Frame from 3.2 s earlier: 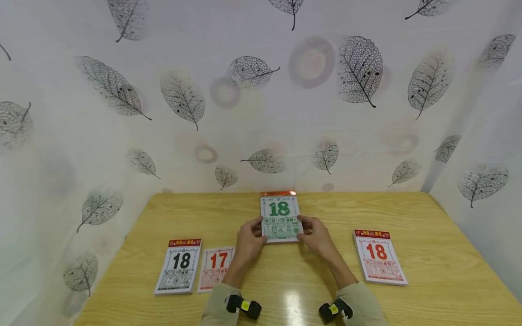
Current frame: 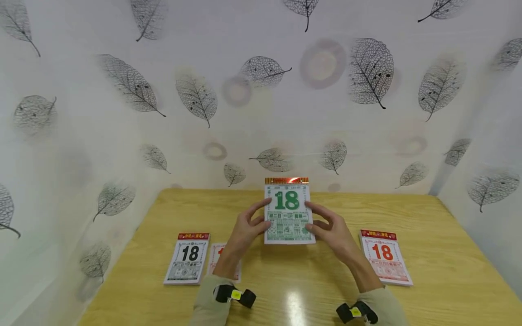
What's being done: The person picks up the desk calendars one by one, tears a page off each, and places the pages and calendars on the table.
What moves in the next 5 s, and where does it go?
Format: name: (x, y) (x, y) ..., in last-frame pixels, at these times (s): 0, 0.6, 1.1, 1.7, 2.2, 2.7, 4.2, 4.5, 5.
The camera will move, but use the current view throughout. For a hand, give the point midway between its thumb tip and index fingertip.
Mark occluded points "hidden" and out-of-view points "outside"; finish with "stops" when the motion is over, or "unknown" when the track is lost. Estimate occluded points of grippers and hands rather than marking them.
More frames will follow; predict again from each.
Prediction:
large green tear-off calendar: (289, 211) (286, 214) (289, 224) (288, 225) (287, 224) (287, 224) (287, 225) stops
green calendar page numbered 18: (289, 214) (286, 218) (289, 228) (288, 228) (287, 228) (287, 227) (288, 226) (287, 223) (292, 221)
left hand: (270, 211) (265, 206) (265, 203) (263, 201) (263, 201) (262, 201) (264, 203) stops
right hand: (307, 216) (306, 216) (308, 223) (307, 225) (307, 224) (299, 237) (294, 258) (295, 251) (311, 226)

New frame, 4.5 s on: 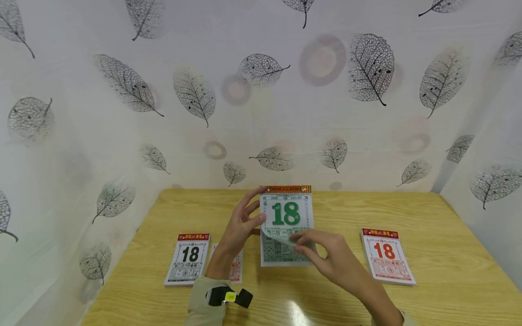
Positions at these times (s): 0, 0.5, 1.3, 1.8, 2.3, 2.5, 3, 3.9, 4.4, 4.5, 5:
large green tear-off calendar: (287, 225) (291, 227) (296, 235) (303, 241) (303, 244) (304, 243) (301, 237) (303, 243) stops
green calendar page numbered 18: (287, 223) (292, 221) (299, 224) (306, 226) (313, 224) (315, 223) (316, 216) (323, 213) (329, 211) stops
left hand: (264, 202) (266, 200) (274, 204) (283, 209) (284, 211) (283, 211) (279, 210) (283, 211) stops
right hand: (295, 251) (311, 225) (304, 240) (312, 231) (319, 225) (322, 220) (321, 214) (334, 200) (341, 196) stops

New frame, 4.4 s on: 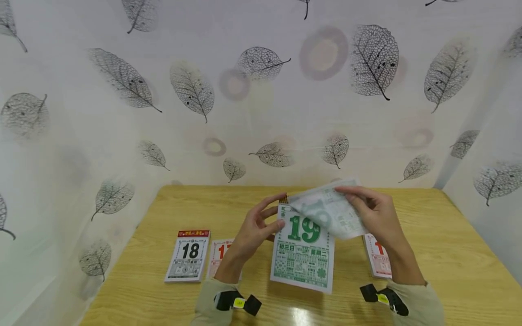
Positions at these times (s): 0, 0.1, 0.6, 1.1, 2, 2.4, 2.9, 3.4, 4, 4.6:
large green tear-off calendar: (304, 244) (304, 244) (304, 244) (305, 246) (299, 242) (299, 242) (294, 239) stops
green calendar page numbered 18: (329, 209) (331, 209) (333, 208) (338, 207) (343, 207) (341, 207) (350, 199) (362, 192) (375, 190) (374, 190)
left hand: (284, 209) (284, 209) (285, 210) (285, 211) (280, 209) (279, 209) (274, 207) stops
right hand: (342, 194) (342, 194) (344, 193) (349, 191) (358, 191) (362, 191) (373, 187) (388, 185) (401, 184) (398, 185)

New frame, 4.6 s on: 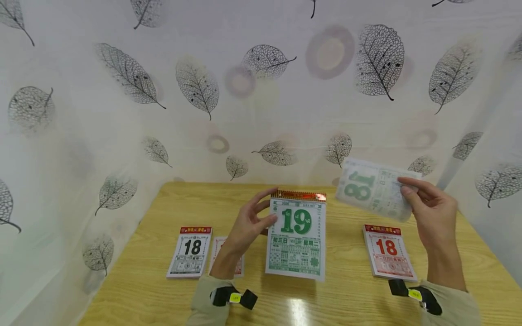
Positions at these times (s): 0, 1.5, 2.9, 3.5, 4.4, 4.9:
large green tear-off calendar: (296, 234) (282, 238) (279, 240) stops
green calendar page numbered 18: (377, 189) (336, 207) (325, 233) (326, 240) (327, 245) (328, 245)
left hand: (276, 203) (264, 212) (262, 217) (263, 223) (264, 225) (263, 217)
right hand: (402, 185) (359, 196) (323, 257) (318, 272) (321, 264) (339, 242)

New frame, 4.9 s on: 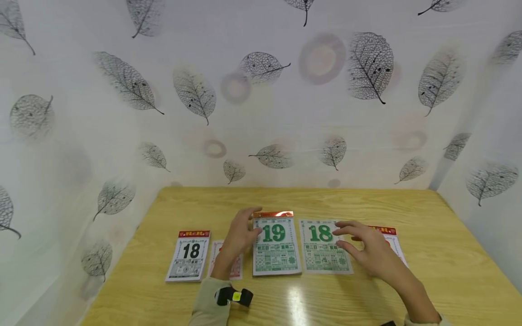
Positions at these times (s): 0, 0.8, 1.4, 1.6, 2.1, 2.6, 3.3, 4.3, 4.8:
left hand: (261, 219) (281, 215) (318, 226) (333, 230) (358, 241) (375, 253) (375, 256) (375, 257) (373, 251)
right hand: (335, 242) (358, 224) (374, 231) (379, 231) (388, 239) (394, 250) (393, 252) (398, 249) (399, 242)

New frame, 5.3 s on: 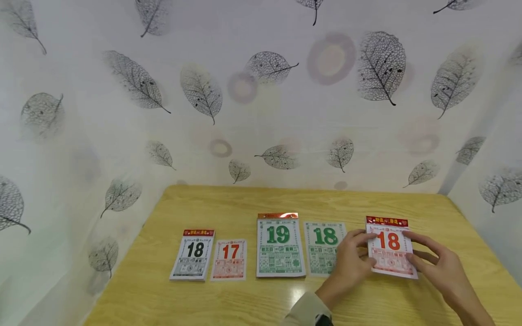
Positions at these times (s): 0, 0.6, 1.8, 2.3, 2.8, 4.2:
small red tear-off calendar: (391, 246) (380, 241) (353, 228) (338, 222) (325, 217) (304, 222)
left hand: (375, 248) (364, 241) (336, 228) (321, 221) (307, 216) (290, 209)
right hand: (403, 243) (393, 236) (367, 226) (352, 220) (339, 214) (320, 221)

